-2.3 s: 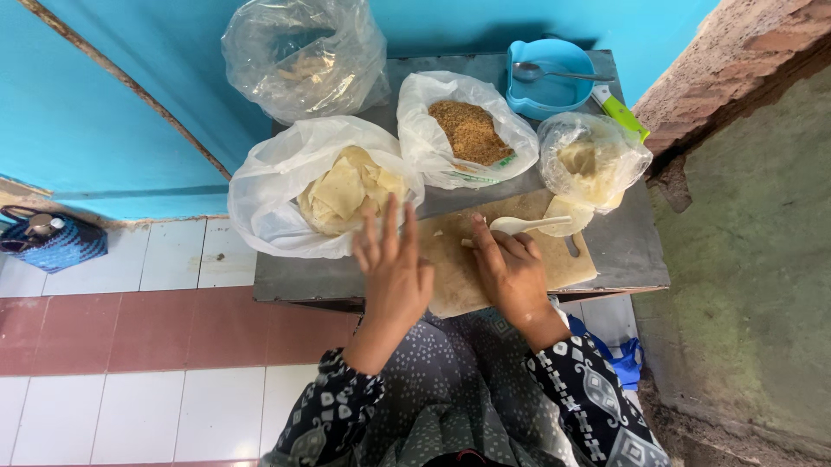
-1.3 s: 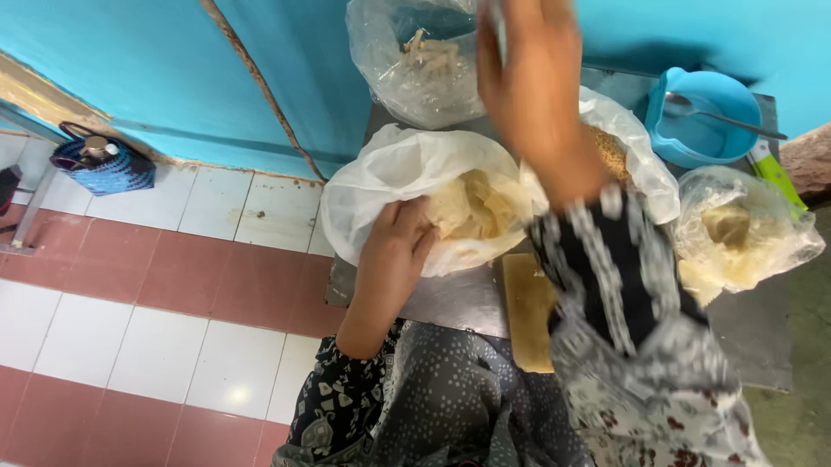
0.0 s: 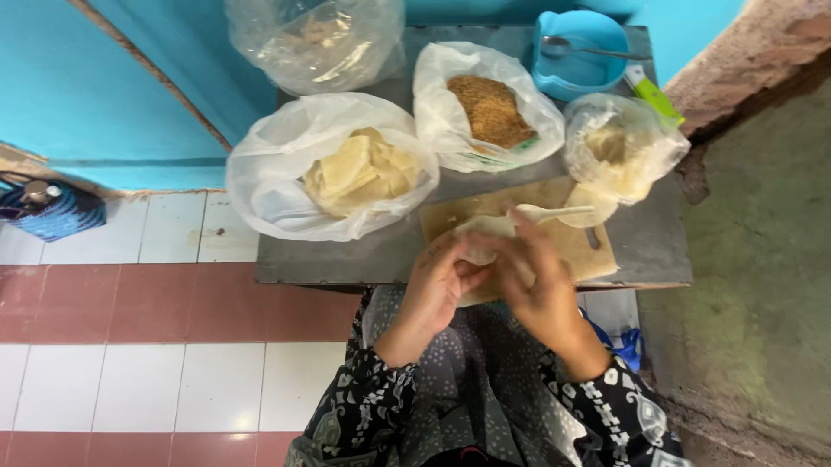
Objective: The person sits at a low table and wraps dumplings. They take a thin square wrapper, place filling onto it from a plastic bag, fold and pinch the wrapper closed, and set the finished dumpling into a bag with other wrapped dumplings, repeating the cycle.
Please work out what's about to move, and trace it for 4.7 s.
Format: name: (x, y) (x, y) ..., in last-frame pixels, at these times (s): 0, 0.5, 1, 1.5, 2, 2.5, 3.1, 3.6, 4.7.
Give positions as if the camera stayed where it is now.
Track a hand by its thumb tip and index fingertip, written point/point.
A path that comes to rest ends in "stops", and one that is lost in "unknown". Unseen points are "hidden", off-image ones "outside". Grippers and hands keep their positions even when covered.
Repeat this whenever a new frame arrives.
white plastic spoon: (545, 214) (545, 214) (545, 214) (545, 214) (545, 214) (545, 214) (537, 196) (521, 132) (546, 227)
thin pale dumpling wrapper: (483, 236) (503, 260) (504, 263) stops
left hand: (458, 238)/(473, 234) (480, 269)/(473, 249) (478, 296)/(484, 274) (481, 299)/(482, 278) (477, 301)/(480, 278) (482, 276)/(469, 276) (475, 269)/(469, 261) (476, 274)/(475, 263) (471, 265)/(467, 254)
right hand: (499, 255)/(516, 200) (521, 258)/(537, 214) (619, 190)/(603, 156) (522, 275)/(488, 245) (554, 242)/(550, 204) (565, 191)/(554, 149) (562, 214)/(554, 174) (550, 136)/(537, 96) (571, 247)/(598, 234)

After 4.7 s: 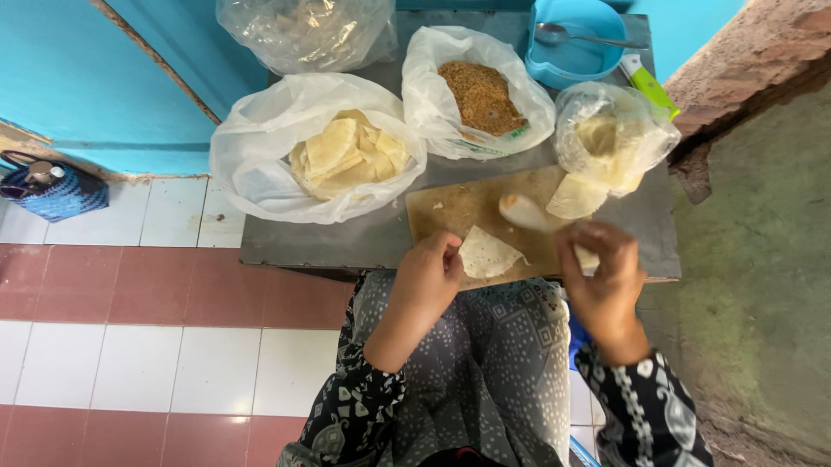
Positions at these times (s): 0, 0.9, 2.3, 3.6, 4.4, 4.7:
white plastic spoon: (530, 215) (529, 245) (560, 201) stops
thin pale dumpling wrapper: (487, 254) (484, 256) (484, 250) (479, 244) (476, 239) (477, 237)
left hand: (459, 255)/(455, 244) (467, 259)/(459, 237) (475, 275)/(480, 259) (471, 278)/(472, 258) (474, 263)/(469, 252) (474, 250)/(467, 246)
right hand: (559, 239)/(585, 226) (558, 272)/(550, 254) (508, 248)/(515, 210) (486, 280)/(474, 257) (485, 259)/(485, 236) (485, 253)/(483, 226)

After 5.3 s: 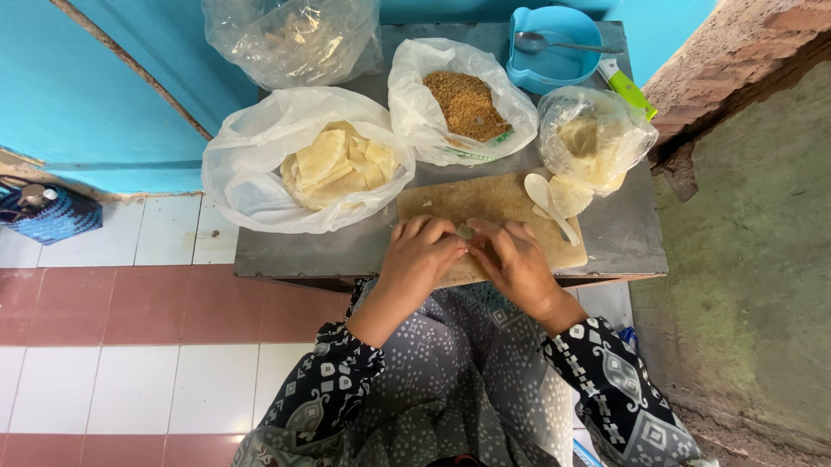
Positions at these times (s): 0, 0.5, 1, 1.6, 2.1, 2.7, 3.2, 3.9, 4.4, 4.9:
thin pale dumpling wrapper: (465, 235) (460, 238) (460, 236) hidden hidden (467, 219) (469, 150) hidden hidden hidden
thin pale dumpling wrapper: hidden hidden hidden hidden hidden hidden hidden hidden (358, 151) (382, 165)
left hand: (462, 255)/(459, 246) (455, 261)/(458, 244) (449, 255)/(451, 242) (453, 259)/(457, 234) (468, 266)/(458, 232) (453, 248)/(449, 200) (307, 207)/(300, 177) (317, 181)/(312, 172) (317, 182)/(320, 169) (342, 168)/(350, 163)
right hand: (473, 252)/(471, 224) (471, 254)/(467, 228) (475, 255)/(467, 228) (473, 249)/(464, 217) (476, 264)/(475, 226) (476, 233)/(480, 185) (454, 170)/(440, 133) (342, 178)/(314, 134) (375, 133)/(387, 73) (413, 156)/(433, 121)

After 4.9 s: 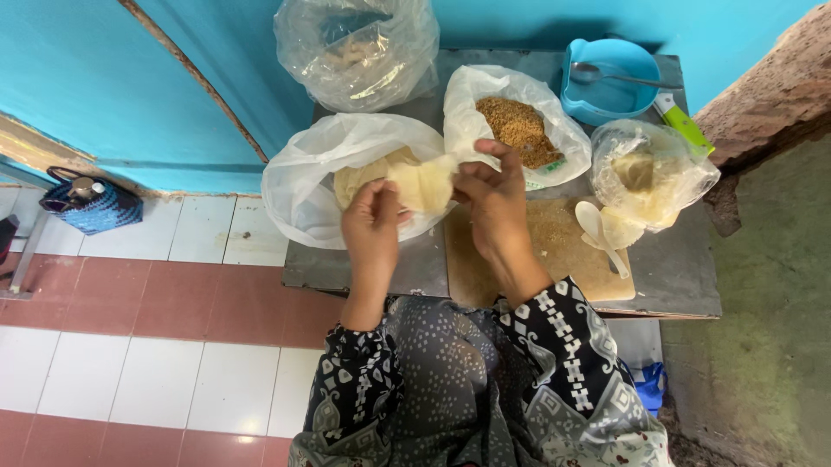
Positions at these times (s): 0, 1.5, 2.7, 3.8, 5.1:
thin pale dumpling wrapper: (428, 184) (581, 212) (521, 247) (510, 264) (510, 264)
small stack of pale wrappers: (405, 189) (379, 188) hidden hidden hidden
left hand: (389, 185)/(396, 180) (363, 182)/(367, 178) (498, 250)/(501, 241) (493, 288)/(496, 261) (492, 307)/(498, 282)
right hand: (459, 177)/(480, 144) (574, 226)/(586, 206) (549, 243)/(561, 218) (649, 209)/(633, 173) (564, 263)/(557, 225)

